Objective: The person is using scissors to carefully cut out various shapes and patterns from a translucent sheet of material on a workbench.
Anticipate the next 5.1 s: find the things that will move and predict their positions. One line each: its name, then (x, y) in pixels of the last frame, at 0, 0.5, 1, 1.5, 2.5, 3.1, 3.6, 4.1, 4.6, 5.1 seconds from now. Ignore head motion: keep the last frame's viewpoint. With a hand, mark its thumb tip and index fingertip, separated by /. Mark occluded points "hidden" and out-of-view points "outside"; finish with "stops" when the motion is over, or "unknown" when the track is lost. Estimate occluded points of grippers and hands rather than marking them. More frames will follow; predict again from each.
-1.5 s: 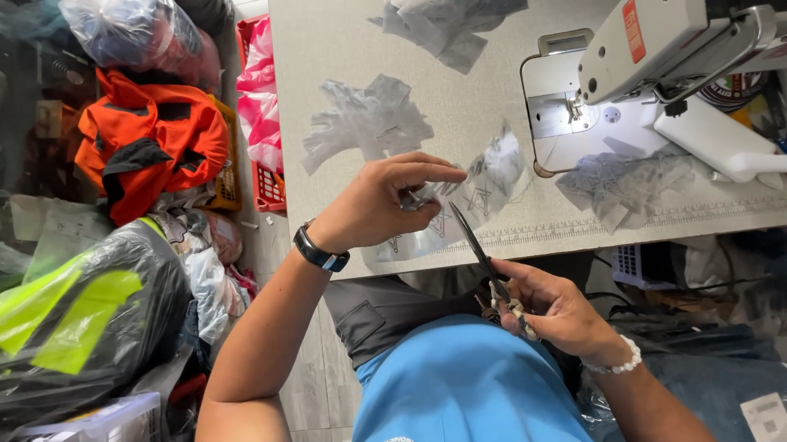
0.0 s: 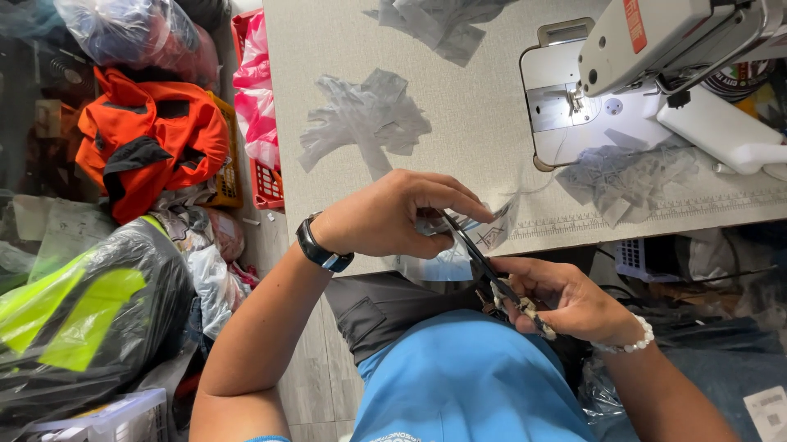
metal scissors with wrapped handles: (494, 279) (492, 271) (493, 271) (495, 267) (507, 259) (525, 244) (508, 255) (508, 253) (522, 260) (506, 261)
translucent sheet with printed logos: (440, 249) (450, 244) (452, 255) (475, 264) (466, 232) (449, 200) (446, 193) (434, 204) (457, 203) (448, 219)
translucent strip with lettering: hidden hidden (512, 176) (513, 157) (503, 128) (444, 69) (451, 70) (452, 77) (474, 86) (474, 86)
left hand: (447, 241)/(489, 217) (463, 228)/(491, 184) (456, 214)/(488, 180) (468, 210)/(483, 164) (454, 188)/(470, 131) (431, 149)/(413, 107) (427, 148)/(421, 127) (425, 148)/(430, 130) (453, 147)/(459, 135) (441, 199)/(450, 173)
right hand: (515, 326)/(489, 258) (509, 322)/(490, 252) (506, 321)/(495, 258) (504, 315)/(494, 256) (512, 298)/(509, 240) (524, 284)/(526, 232) (514, 296)/(511, 242) (509, 291)/(511, 242) (523, 300)/(527, 248) (520, 310)/(509, 255)

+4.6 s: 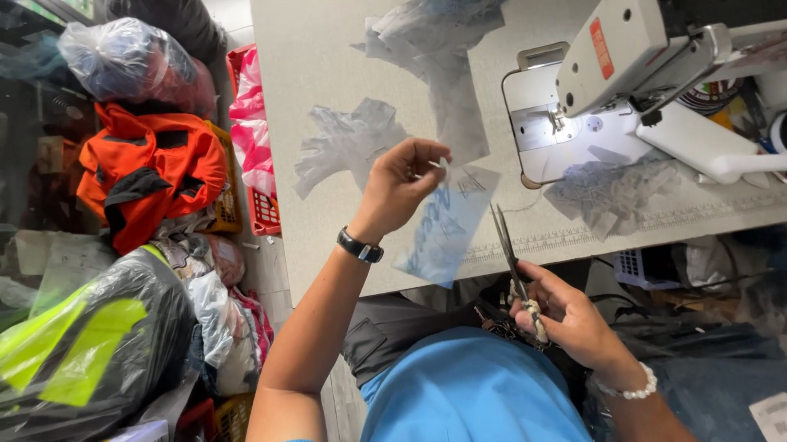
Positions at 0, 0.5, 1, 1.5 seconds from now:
metal scissors with wrapped handles: (515, 275) (499, 277) (496, 287) (499, 280)
translucent sheet with printed logos: (448, 223) (439, 240) (440, 243) (463, 249)
left hand: (440, 169)/(445, 159) (432, 221)/(439, 195) (439, 229)/(454, 195) (461, 229)/(472, 188)
right hand: (518, 315)/(520, 263) (515, 326)/(502, 271) (514, 333)/(496, 276) (517, 333)/(497, 270)

